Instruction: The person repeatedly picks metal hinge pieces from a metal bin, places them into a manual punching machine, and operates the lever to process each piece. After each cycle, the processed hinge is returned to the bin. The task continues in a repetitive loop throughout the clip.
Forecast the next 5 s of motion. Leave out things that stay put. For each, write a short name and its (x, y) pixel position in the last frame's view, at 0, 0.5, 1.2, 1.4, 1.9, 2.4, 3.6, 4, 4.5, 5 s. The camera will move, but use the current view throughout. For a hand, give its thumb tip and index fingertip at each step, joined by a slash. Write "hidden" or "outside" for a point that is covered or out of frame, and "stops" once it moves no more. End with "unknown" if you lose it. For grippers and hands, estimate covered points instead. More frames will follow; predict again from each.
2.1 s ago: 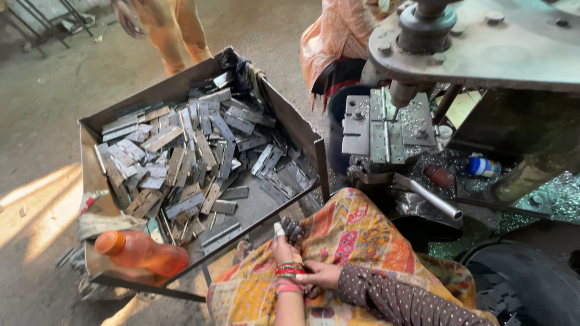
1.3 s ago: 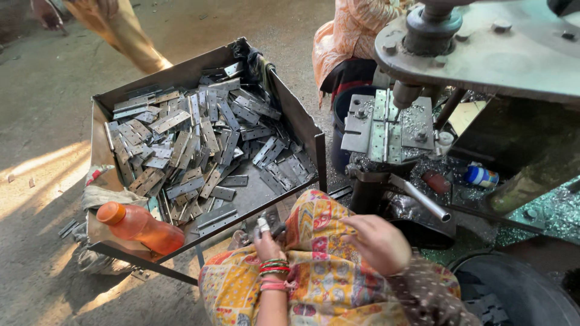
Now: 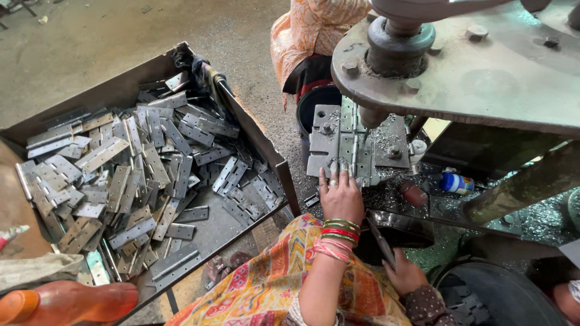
steel machine lever handle: (382, 244) (381, 237) (381, 241) (385, 232) (381, 241) (396, 231) (393, 236) (383, 241) (384, 225) (384, 224)
steel butt hinge: (355, 155) (352, 145) (355, 134) (355, 136) (351, 131) (370, 183) (360, 177) (356, 159) (353, 144) (354, 137)
left hand: (354, 183)/(348, 178) (354, 168)/(348, 164) (353, 163)/(349, 155) (351, 165)/(349, 160) (348, 153)/(346, 150) (370, 207)/(366, 197) (367, 196)/(352, 180) (357, 176)/(350, 165) (354, 168)/(349, 159) (353, 164)/(349, 154)
right hand: (385, 260)/(396, 249) (384, 257)/(397, 248) (381, 264)/(395, 255) (382, 255)/(401, 247) (380, 259)/(395, 252) (400, 229)/(418, 215) (406, 232)/(425, 219) (381, 255)/(398, 236) (384, 251)/(400, 241) (382, 249)/(401, 241)

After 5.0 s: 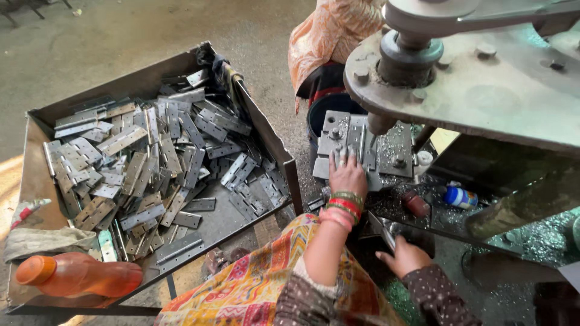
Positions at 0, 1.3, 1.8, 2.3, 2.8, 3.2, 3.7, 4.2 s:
steel machine lever handle: (384, 235) (409, 236) hidden hidden hidden (389, 230) (384, 238) (384, 240)
steel butt hinge: (362, 146) (363, 131) stops
steel butt hinge: hidden hidden hidden (185, 164) (202, 178) (258, 174) (351, 183) (360, 169)
left hand: (358, 171)/(355, 162) (271, 212)/(262, 204) (195, 188)/(184, 177) (187, 178)/(182, 170) (201, 195)/(195, 192) (248, 196)/(245, 185) (349, 209)/(329, 187) (359, 190)/(352, 180)
right hand: (380, 259)/(400, 253) (382, 249)/(395, 237) unknown

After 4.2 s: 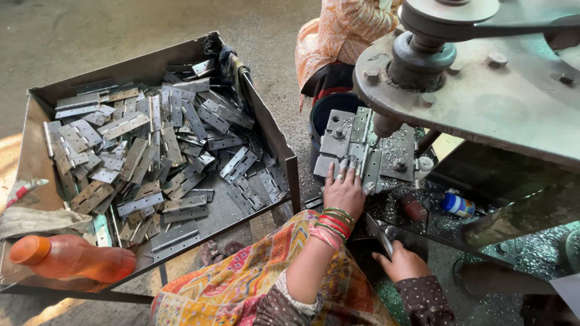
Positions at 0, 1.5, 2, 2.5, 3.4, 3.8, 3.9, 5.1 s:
steel butt hinge: (364, 165) (365, 149) (368, 137) (367, 131) (375, 200) (330, 164) (328, 169) (365, 162)
left hand: (362, 186)/(355, 175) (362, 170)/(355, 161) (365, 162)/(361, 156) (364, 153)/(361, 147) (374, 202)/(365, 191) (370, 152)/(366, 154) (369, 169)/(362, 162) (362, 184)/(357, 178)
right hand: (376, 254)/(396, 253) (373, 263)/(388, 256) (373, 260)/(390, 256) (375, 261)/(391, 257) (399, 240)/(419, 229) (400, 239)/(420, 230) (400, 239)/(419, 230) (370, 272)/(391, 255)

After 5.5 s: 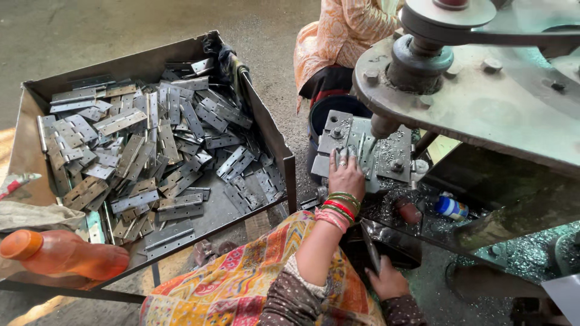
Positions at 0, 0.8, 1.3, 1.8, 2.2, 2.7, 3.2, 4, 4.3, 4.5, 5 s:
steel machine lever handle: (371, 248) (374, 245) (374, 241) (370, 248) (396, 244) hidden hidden (378, 237) (379, 239) (373, 248) (380, 236)
steel butt hinge: (361, 152) (363, 143) (367, 127) (366, 133) (368, 130) (368, 130) (368, 130) (368, 130) (368, 130) (367, 128) (369, 117)
steel butt hinge: (235, 164) (235, 164) (235, 164) (235, 164) (235, 164) (235, 148) (228, 163) (362, 168) (365, 169) (366, 165) (365, 153)
left hand: (360, 169)/(354, 156) (364, 165)/(360, 163) (362, 152)/(360, 153) (362, 150)/(361, 150) (325, 175)/(324, 161) (230, 154)/(221, 140) (226, 158)/(228, 151) (365, 195)/(349, 174) (367, 188)/(359, 179) (362, 184)/(357, 175) (362, 176)/(357, 166)
right hand: (367, 265)/(383, 256) (366, 265)/(386, 256) (366, 265)/(383, 254) (367, 266)/(383, 258) (381, 254)/(399, 249) unknown

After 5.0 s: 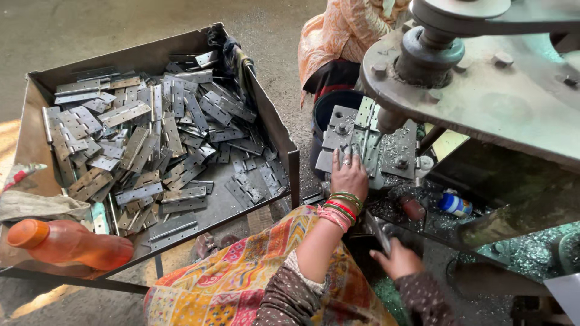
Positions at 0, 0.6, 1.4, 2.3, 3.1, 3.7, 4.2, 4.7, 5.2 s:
steel machine lever handle: (379, 235) (375, 241) (374, 241) (372, 246) (381, 241) (381, 235) (382, 239) (380, 235) (377, 241)
steel butt hinge: (364, 151) (363, 152) (365, 135) (369, 132) (381, 194) (355, 157) (367, 165) (365, 158) (366, 150)
left hand: (361, 174)/(356, 164) (359, 170)/(355, 160) (361, 167)/(359, 162) (360, 155)/(359, 153) (370, 200)/(366, 194) (351, 173)/(344, 156) (365, 183)/(358, 173) (360, 178)/(356, 170) (362, 168)/(359, 161)
right hand: (373, 256)/(391, 253) (369, 259)/(386, 249) (367, 263)/(384, 254) (367, 264)/(384, 255) (387, 240)/(400, 232) (386, 243)/(396, 235) (376, 253)/(397, 236) (370, 257)/(391, 243) (369, 257)/(389, 247)

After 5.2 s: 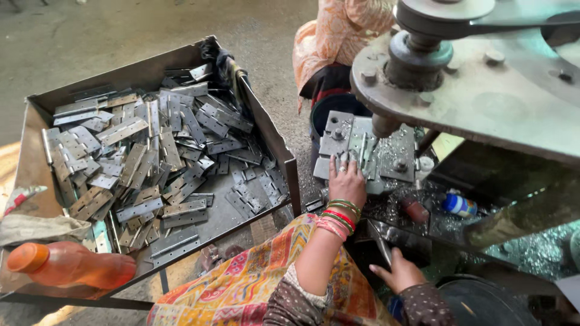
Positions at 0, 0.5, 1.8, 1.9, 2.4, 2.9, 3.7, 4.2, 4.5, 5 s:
steel machine lever handle: (382, 244) (381, 244) (403, 232) (403, 236) (391, 238) (381, 242) (379, 250) (385, 253) (384, 239) (382, 244)
steel butt hinge: (362, 153) (365, 141) (364, 130) (364, 130) (364, 130) (364, 130) (367, 126) (367, 122) (364, 121) hidden
steel butt hinge: (244, 201) (244, 201) (249, 187) (246, 187) (241, 197) (358, 180) (363, 168) (365, 160) (363, 159) (362, 153)
left hand: (359, 172)/(356, 165) (360, 166)/(359, 161) (251, 180)/(233, 165) (249, 179)/(235, 166) (246, 194)/(246, 188) (366, 204)/(366, 197) (359, 188)/(355, 180) (364, 175)/(357, 165) (365, 180)/(357, 172) (360, 176)/(354, 168)
right hand: (374, 261)/(394, 250) (374, 264)/(394, 252) (397, 253)/(415, 245) (396, 254)/(415, 246) (385, 258)/(405, 253) (377, 261)/(397, 257) (375, 270)/(391, 259) (378, 267)/(395, 261) (379, 259)/(400, 254) (377, 266)/(393, 257)

